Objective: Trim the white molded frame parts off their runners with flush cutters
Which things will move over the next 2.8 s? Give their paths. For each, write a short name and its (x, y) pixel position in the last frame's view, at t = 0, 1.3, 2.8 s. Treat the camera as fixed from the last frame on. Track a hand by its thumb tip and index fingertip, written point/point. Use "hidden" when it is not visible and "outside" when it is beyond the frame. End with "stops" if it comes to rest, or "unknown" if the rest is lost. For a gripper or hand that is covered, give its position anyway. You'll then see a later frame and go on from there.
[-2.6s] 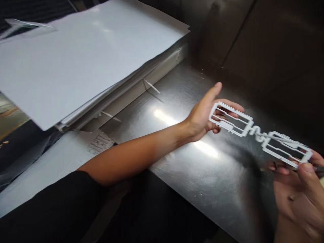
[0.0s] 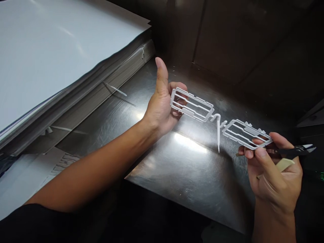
white molded frame pair on runner: (218, 121) (212, 132) (214, 117)
flush cutters with cream handles: (293, 153) (246, 163) (246, 146)
left hand: (163, 38)/(179, 91) (208, 115)/(209, 99) (203, 93)/(196, 75)
right hand: (256, 146)/(272, 134) (213, 181)/(225, 140) (225, 152)/(228, 138)

